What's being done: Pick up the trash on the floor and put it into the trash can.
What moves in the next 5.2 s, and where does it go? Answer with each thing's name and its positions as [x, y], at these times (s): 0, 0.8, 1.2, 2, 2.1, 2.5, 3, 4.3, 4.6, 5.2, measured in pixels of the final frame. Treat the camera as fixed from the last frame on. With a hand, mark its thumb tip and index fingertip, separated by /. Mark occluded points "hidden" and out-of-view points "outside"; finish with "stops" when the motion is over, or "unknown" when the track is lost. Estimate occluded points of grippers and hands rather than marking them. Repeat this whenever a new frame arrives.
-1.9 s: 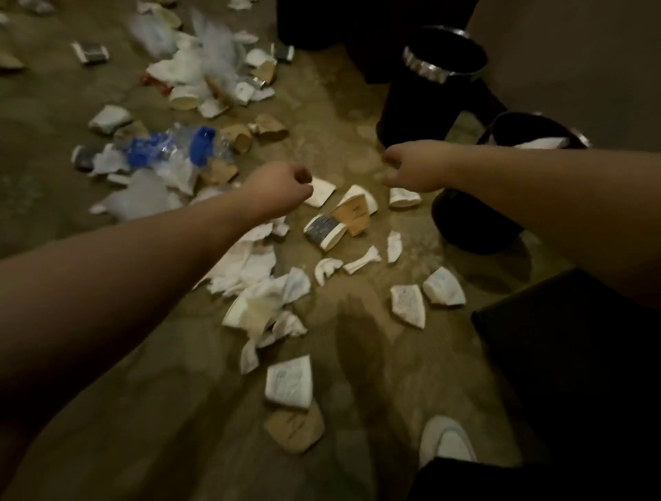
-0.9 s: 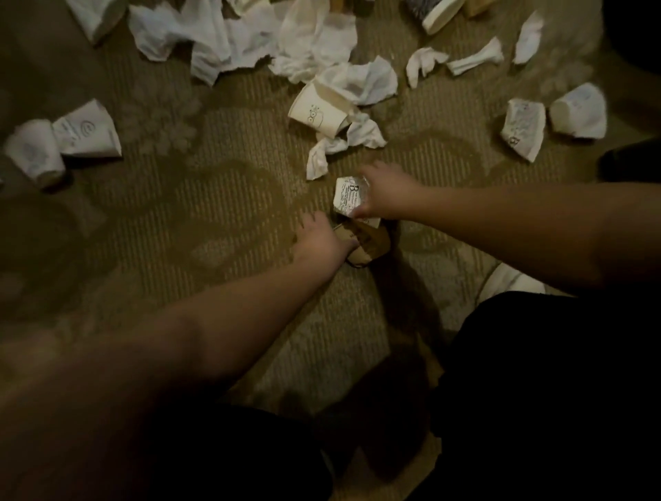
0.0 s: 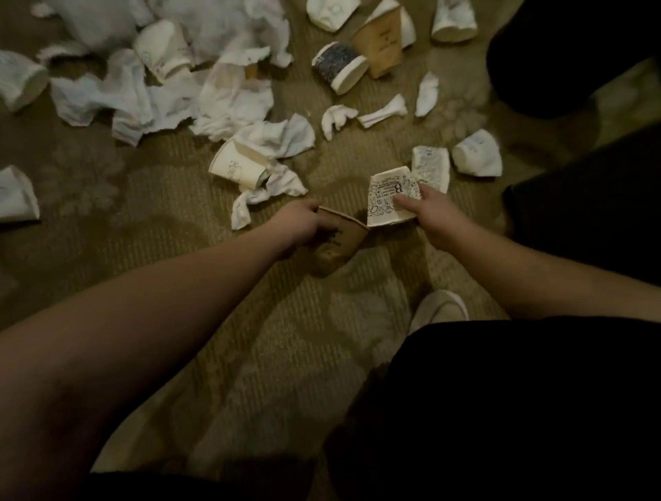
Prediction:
white paper cup with black print: [393, 196] [476, 144] [470, 143] [397, 122] [364, 123] [324, 165] [324, 196] [316, 176] [371, 37] outside
flattened brown paper cup: [337, 240] [424, 177] [429, 177] [348, 212] [331, 225] [273, 236] [269, 250] [239, 210] [286, 119] outside
flattened white printed paper cup: [431, 167] [431, 167] [436, 160] [354, 190] [336, 201] [279, 213] [292, 252] [270, 204] [285, 75] outside
crushed white paper cup: [477, 154] [468, 160] [464, 163] [393, 149] [361, 152] [334, 191] hidden hidden hidden hidden
small twisted white tissue: [245, 208] [245, 208] [245, 208] [245, 208] [245, 208] [245, 208] [267, 215] hidden hidden outside
small crumpled white tissue: [285, 182] [285, 182] [285, 182] [285, 182] [285, 182] [285, 182] [285, 182] [300, 153] hidden hidden
left hand: [336, 226]/[334, 220] [428, 163]/[415, 154] [427, 157]/[415, 151] [339, 199]/[337, 184] [320, 214]/[314, 199] [262, 223]/[228, 201] [259, 237]/[257, 221] [225, 201]/[216, 193] [273, 101]/[263, 93] outside
right hand: [391, 200]/[392, 192] [488, 137]/[484, 149] [477, 145]/[503, 142] [401, 130]/[405, 119] [365, 132]/[365, 121] [328, 169]/[322, 160] [330, 195]/[318, 186] [317, 178]/[319, 160] [379, 43]/[379, 32] outside

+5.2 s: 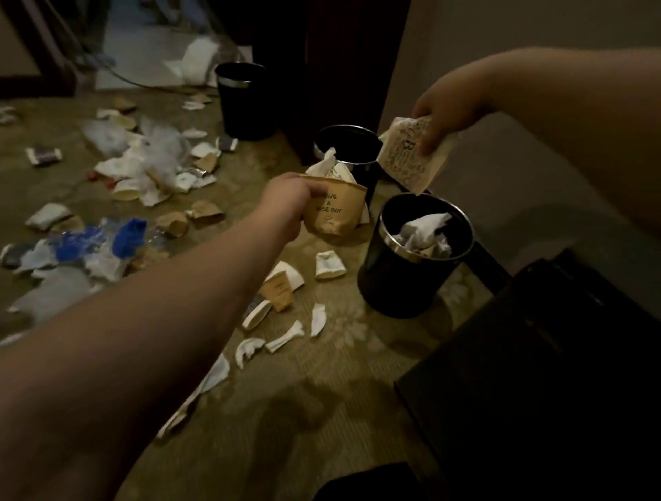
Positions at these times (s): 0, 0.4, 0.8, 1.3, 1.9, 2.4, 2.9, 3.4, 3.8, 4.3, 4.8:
white paper cup with black print: [413, 153] [466, 188] [448, 220] [433, 228] hidden hidden hidden hidden hidden hidden hidden
flattened brown paper cup: [333, 206] [410, 207] [410, 227] hidden hidden hidden hidden hidden hidden hidden hidden
small twisted white tissue: [324, 163] [410, 174] [417, 203] hidden hidden hidden hidden hidden hidden hidden hidden
cream paper cup: [156, 411] [156, 411] [156, 411] [156, 411] [156, 411] [156, 411] [152, 412] [155, 434] [140, 457] [183, 403] [191, 405]
crumpled white tissue: [181, 382] [181, 382] [181, 382] [181, 382] [181, 382] [181, 382] [178, 392] [184, 393] [181, 398] [264, 374] [260, 365]
left hand: [323, 195]/[317, 185] [408, 195]/[404, 188] [412, 212]/[402, 206] [370, 192]/[364, 188] [180, 300]/[175, 292] [130, 424]/[128, 418] [166, 407]/[150, 427] [163, 442]/[154, 435] [140, 465]/[131, 458] [178, 399]/[172, 392] [188, 402]/[173, 387]
right hand: [416, 156]/[415, 136] [470, 184]/[463, 168] [457, 219]/[445, 201] [432, 204]/[420, 187] [251, 281]/[254, 250] [220, 383]/[224, 370] [176, 414]/[180, 381] [178, 409]/[192, 381] [186, 414]/[189, 404] [265, 376]/[264, 371] [265, 366]/[263, 358]

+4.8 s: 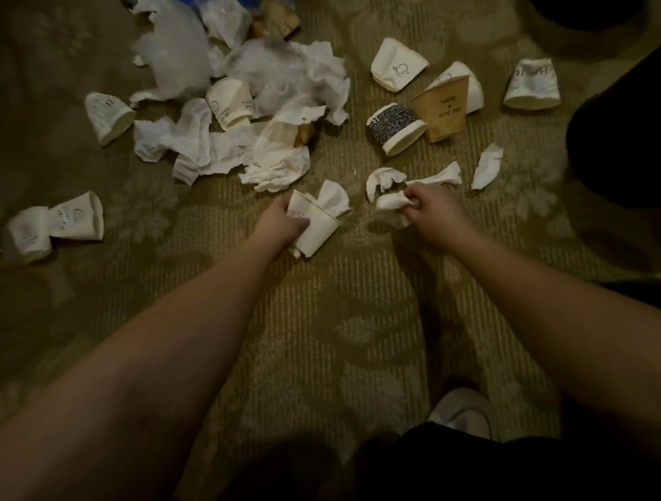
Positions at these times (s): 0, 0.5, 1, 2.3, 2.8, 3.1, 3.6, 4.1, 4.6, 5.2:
cream paper cup: [312, 223] [307, 238] [325, 225] [338, 210] [344, 203] [358, 160] outside outside outside outside
crumpled white tissue: [395, 205] [366, 208] [411, 205] [459, 179] [462, 191] [481, 138] hidden hidden outside outside
white tissue piece: [333, 198] [333, 213] [348, 202] [352, 185] hidden hidden hidden hidden hidden hidden
curled white tissue scrap: [383, 180] [376, 195] hidden hidden hidden hidden hidden hidden hidden hidden
left hand: [310, 219]/[295, 198] [303, 236]/[295, 225] [322, 224]/[311, 201] [336, 207]/[331, 192] [342, 199]/[340, 183] [353, 156]/[347, 136] outside outside outside outside
right hand: [404, 208]/[401, 197] [377, 208]/[372, 187] [422, 202]/[420, 189] [469, 179]/[477, 172] [468, 194]/[478, 180] [485, 140]/[495, 124] unknown

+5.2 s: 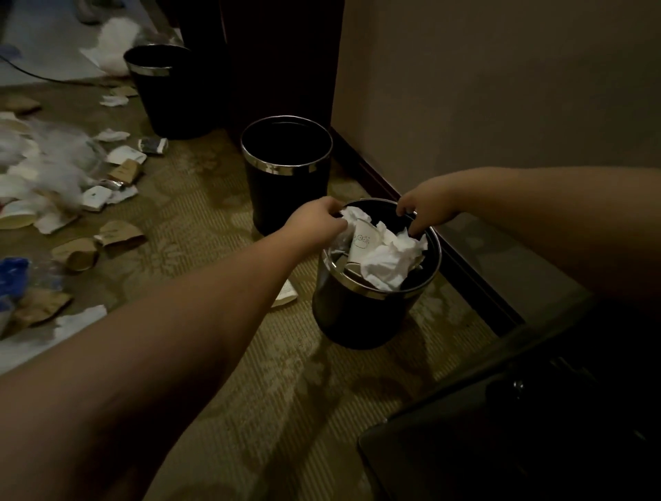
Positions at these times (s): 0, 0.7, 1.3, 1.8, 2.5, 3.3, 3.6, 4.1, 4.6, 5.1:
left hand: [344, 221]/[340, 201] outside outside outside outside outside outside outside outside outside
right hand: [410, 232]/[400, 210] outside outside outside outside outside outside outside outside outside

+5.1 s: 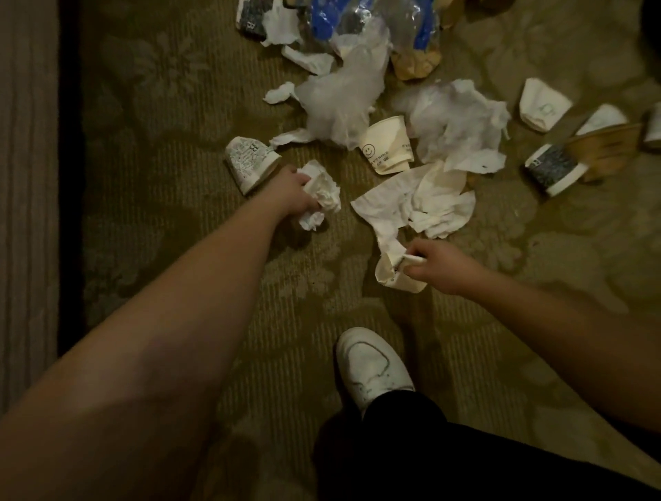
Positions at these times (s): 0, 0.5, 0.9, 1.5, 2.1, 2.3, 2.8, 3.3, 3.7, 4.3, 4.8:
small white tissue wad: [313, 215] [310, 238] [311, 257] [312, 381] hidden hidden hidden hidden hidden hidden hidden
white smiley paper cup: [315, 194] [307, 216] [302, 247] [259, 344] hidden hidden hidden hidden hidden outside outside
white smiley paper cup: [401, 271] [431, 253] [427, 245] [625, 335] hidden hidden hidden hidden hidden outside outside
round crumpled white tissue: [324, 187] [315, 209] [303, 234] [274, 260] hidden hidden hidden hidden hidden outside hidden
long white tissue sheet: [390, 251] [420, 241] [422, 224] [609, 275] hidden hidden hidden hidden hidden outside hidden
wrinkled white napkin: [443, 212] [443, 212] [452, 222] outside hidden hidden hidden hidden hidden outside outside
left hand: [323, 204]/[306, 175] [316, 223]/[305, 210] [312, 253]/[301, 234] [304, 386]/[277, 293] unknown
right hand: [405, 270]/[403, 263] [436, 254]/[437, 245] [430, 241]/[437, 224] [659, 337]/[615, 303] unknown

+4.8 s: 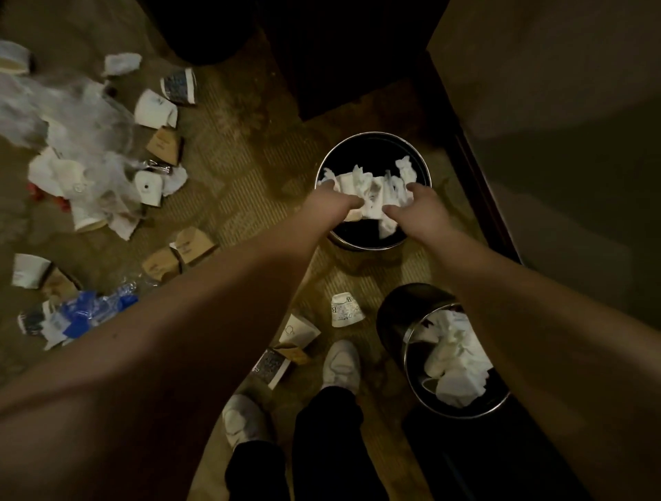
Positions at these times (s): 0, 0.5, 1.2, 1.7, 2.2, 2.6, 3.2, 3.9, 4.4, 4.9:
white smiley paper cup: [351, 193] [340, 213] hidden hidden hidden hidden hidden hidden hidden hidden
white smiley paper cup: [391, 201] [376, 220] hidden hidden hidden hidden hidden hidden hidden hidden
blue and clear plastic wrapper: [95, 311] [95, 311] [95, 311] [95, 311] [95, 311] [96, 311] [21, 334] [24, 334] [24, 352] [11, 394]
left hand: [364, 201]/[339, 184] [295, 250]/[279, 218] outside outside [72, 381]/[76, 370] [66, 353]/[71, 350] outside [14, 370]/outside outside/[28, 369] [9, 415]/[3, 401]
right hand: [383, 205]/[408, 183] [380, 245]/[393, 216] [114, 490]/[144, 431] [63, 469]/[116, 419] [120, 355]/[109, 311] [124, 335]/[122, 321] [40, 342]/[24, 353] outside [7, 389]/outside outside

